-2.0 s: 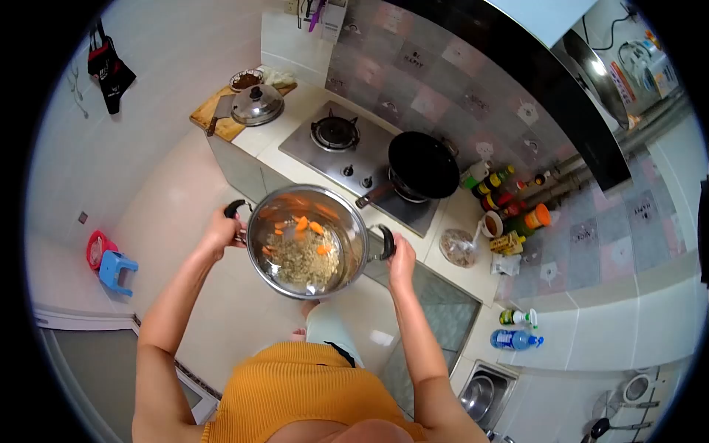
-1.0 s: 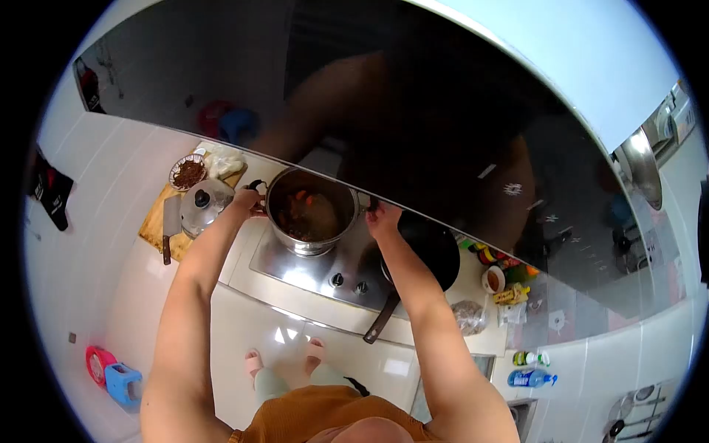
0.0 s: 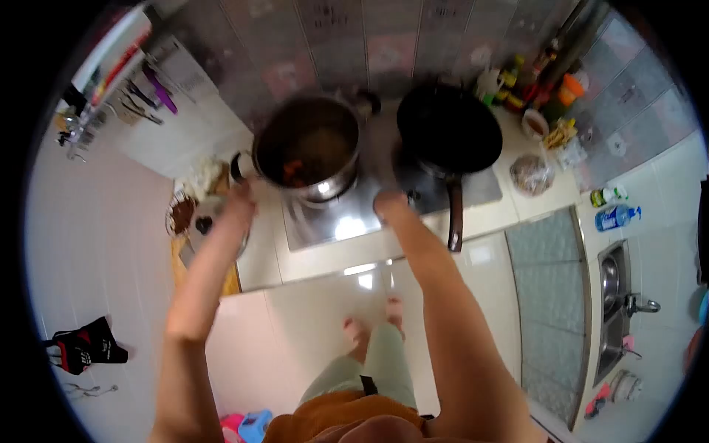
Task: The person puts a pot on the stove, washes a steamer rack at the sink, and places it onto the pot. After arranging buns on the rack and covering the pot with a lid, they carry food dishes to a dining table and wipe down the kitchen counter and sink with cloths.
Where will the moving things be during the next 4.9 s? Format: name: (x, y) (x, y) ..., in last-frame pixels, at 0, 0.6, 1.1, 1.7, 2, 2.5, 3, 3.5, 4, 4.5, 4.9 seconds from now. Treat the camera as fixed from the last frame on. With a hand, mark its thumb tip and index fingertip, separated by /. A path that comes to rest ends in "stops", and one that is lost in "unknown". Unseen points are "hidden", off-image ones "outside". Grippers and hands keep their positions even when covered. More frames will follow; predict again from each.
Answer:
gray-green cabinet door: hidden hidden hidden hidden hidden hidden hidden (280, 285) (270, 300) (261, 351) (244, 334)
black stove knob: (382, 210) (383, 210) (383, 209) (384, 207) (383, 205) (383, 207) (339, 240) hidden hidden hidden hidden
right hand: (383, 209)/(383, 203) (382, 213)/(381, 211) (383, 208)/(382, 206) (383, 206)/(384, 207) (381, 205)/(383, 205) (384, 207)/(386, 206) (346, 252)/(334, 240) (304, 328)/(297, 311) (298, 350)/(303, 342) (266, 367)/(265, 365) (256, 288)/(258, 282)

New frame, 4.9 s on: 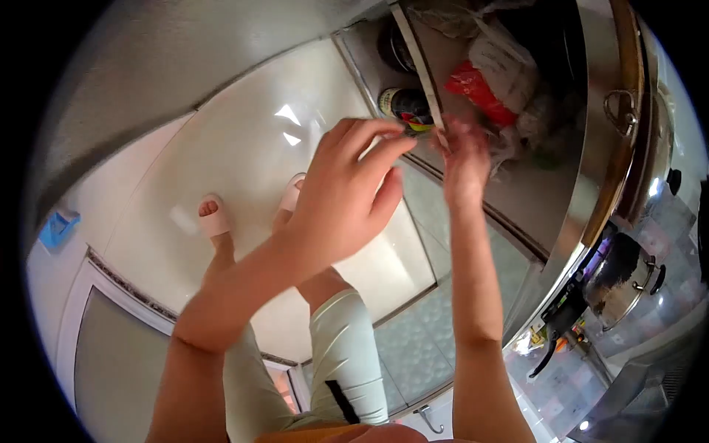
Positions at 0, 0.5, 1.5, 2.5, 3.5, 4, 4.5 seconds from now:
perforated steel steamer rack: hidden hidden (446, 177) outside (447, 425) (437, 418) (434, 412)
left hand: (392, 170)/(409, 145) (488, 102)/(497, 97) (400, 226)/(394, 201) outside (456, 425)/(452, 421) (444, 420)/(441, 416) (442, 414)/(439, 409)
right hand: (466, 125)/(463, 115) (584, 81)/(566, 68) (445, 262)/(447, 238) outside outside/(413, 439) (400, 427)/(403, 424) (400, 427)/(401, 425)

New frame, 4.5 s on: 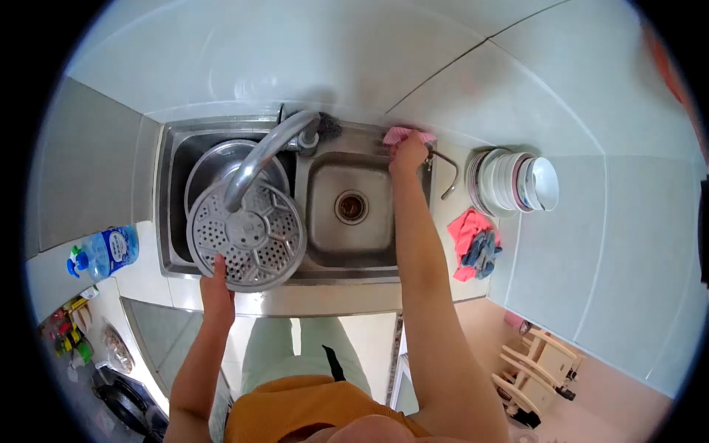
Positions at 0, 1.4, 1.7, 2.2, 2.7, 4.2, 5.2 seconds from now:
perforated steel steamer rack: (246, 233) (219, 215) (221, 216) (223, 216) (224, 215) (216, 202) (238, 207)
pink striped sponge: (408, 137) (220, 235) (221, 236) (223, 236) (224, 234) (190, 210) (217, 168)
left hand: (218, 256)/(224, 251) (210, 248)/(209, 239) (212, 248)/(210, 240) (213, 249)/(213, 241) (214, 247)/(213, 239) (213, 229)/(208, 207) (240, 181)/(227, 162)
right hand: (415, 130)/(404, 138) (276, 111)/(285, 119) (273, 113)/(282, 121) (271, 116)/(281, 122) (269, 115)/(278, 121) (244, 200)/(239, 200) (269, 199)/(265, 200)

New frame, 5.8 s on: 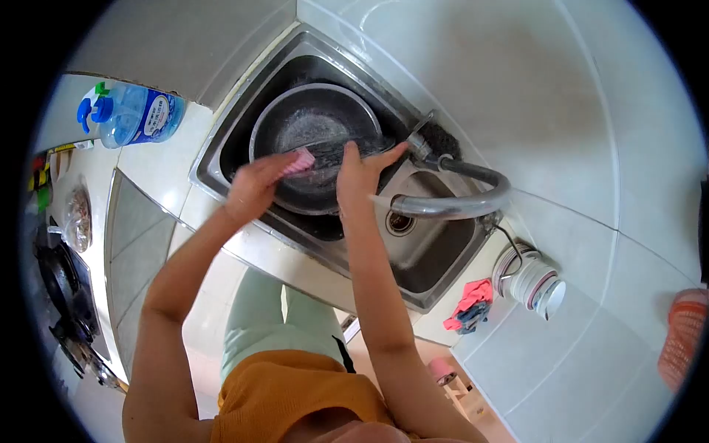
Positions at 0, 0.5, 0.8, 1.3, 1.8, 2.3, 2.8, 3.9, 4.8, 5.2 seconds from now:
perforated steel steamer rack: (330, 153) (300, 135) (336, 172) (349, 164) (336, 172) (326, 164) (340, 160) (326, 151) (332, 163) (337, 164)
pink striped sponge: (297, 162) (342, 129) (366, 171) (317, 113) (321, 110) (365, 133) (317, 124) (319, 116) (367, 123) (338, 115)
left hand: (281, 179)/(295, 156) (339, 186)/(365, 146) (360, 165)/(369, 156) (317, 105)/(322, 105) (320, 99)/(326, 102) (359, 146)/(358, 118) (324, 148)/(323, 128) (312, 121)/(325, 94) (360, 135)/(363, 113) (346, 132)/(349, 107)
right hand: (353, 137)/(396, 142) (340, 164)/(338, 160) (368, 183)/(369, 179) (389, 184)/(393, 181) (370, 172)/(367, 182) (388, 172)/(364, 163) (392, 174)/(378, 166) (318, 162)/(331, 153) (379, 176)/(366, 167) (390, 175)/(373, 164)

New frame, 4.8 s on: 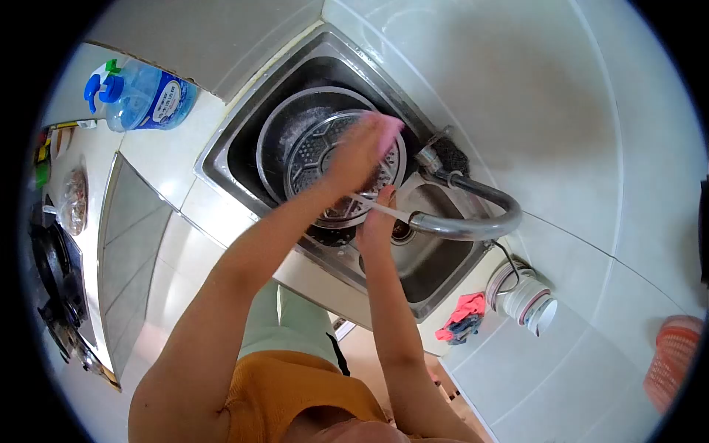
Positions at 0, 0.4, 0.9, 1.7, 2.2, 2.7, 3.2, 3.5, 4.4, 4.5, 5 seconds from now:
perforated steel steamer rack: (345, 169) (350, 171) (332, 157) (354, 164) (353, 162) (333, 168) (333, 160) (344, 141) (348, 158) (347, 168) (335, 165)
pink striped sponge: (383, 133) (353, 122) (324, 169) (323, 121) (315, 152) (314, 234) (288, 229) (282, 216) (251, 146) stops
left hand: (375, 144)/(380, 123) (361, 140)/(366, 114) (311, 176)/(331, 157) (341, 137)/(333, 109) (346, 156)/(326, 137) (308, 199)/(315, 192) (288, 184)/(299, 178) (286, 198)/(286, 190) (331, 167)/(340, 175) (334, 177)/(338, 180) (303, 183)/(304, 170)
right hand: (391, 187)/(378, 176) (402, 188)/(385, 175) (374, 153)/(402, 146) (397, 189)/(382, 182) (386, 183)/(373, 176) (347, 166)/(372, 144) (393, 178)/(412, 166) (365, 153)/(369, 140) (344, 199)/(344, 168) (332, 219)/(337, 185) (339, 184)/(345, 159)

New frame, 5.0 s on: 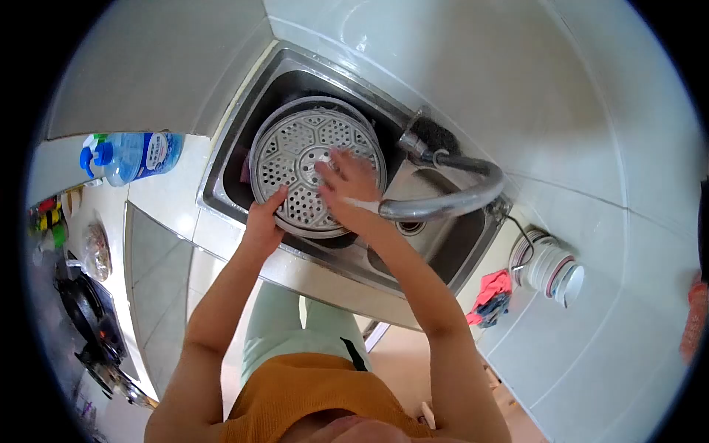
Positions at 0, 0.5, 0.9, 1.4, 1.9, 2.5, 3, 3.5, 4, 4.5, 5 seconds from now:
perforated steel steamer rack: (317, 172) (353, 145) (327, 158) (325, 158) (320, 178) (296, 162) (333, 216) (454, 296) (483, 309) (426, 284) hidden
left hand: (289, 195)/(289, 183) (332, 165)/(310, 165) (314, 161)/(337, 168) (356, 163)/(364, 165) (323, 202)/(333, 201) (287, 194)/(291, 188) (275, 182)/(292, 183) (421, 297)/(406, 261) (475, 344)/(466, 298) (425, 337)/(406, 300) (309, 393)/(301, 379)
right hand: (324, 189)/(324, 164) (356, 179)/(358, 160) (320, 194)/(319, 162) (370, 119)/(387, 106) (345, 166)/(346, 155) (293, 159)/(302, 167) (342, 196)/(350, 213) (473, 292)/(459, 280) (495, 294)/(483, 291) (409, 258)/(410, 261) (400, 228)/(409, 226)

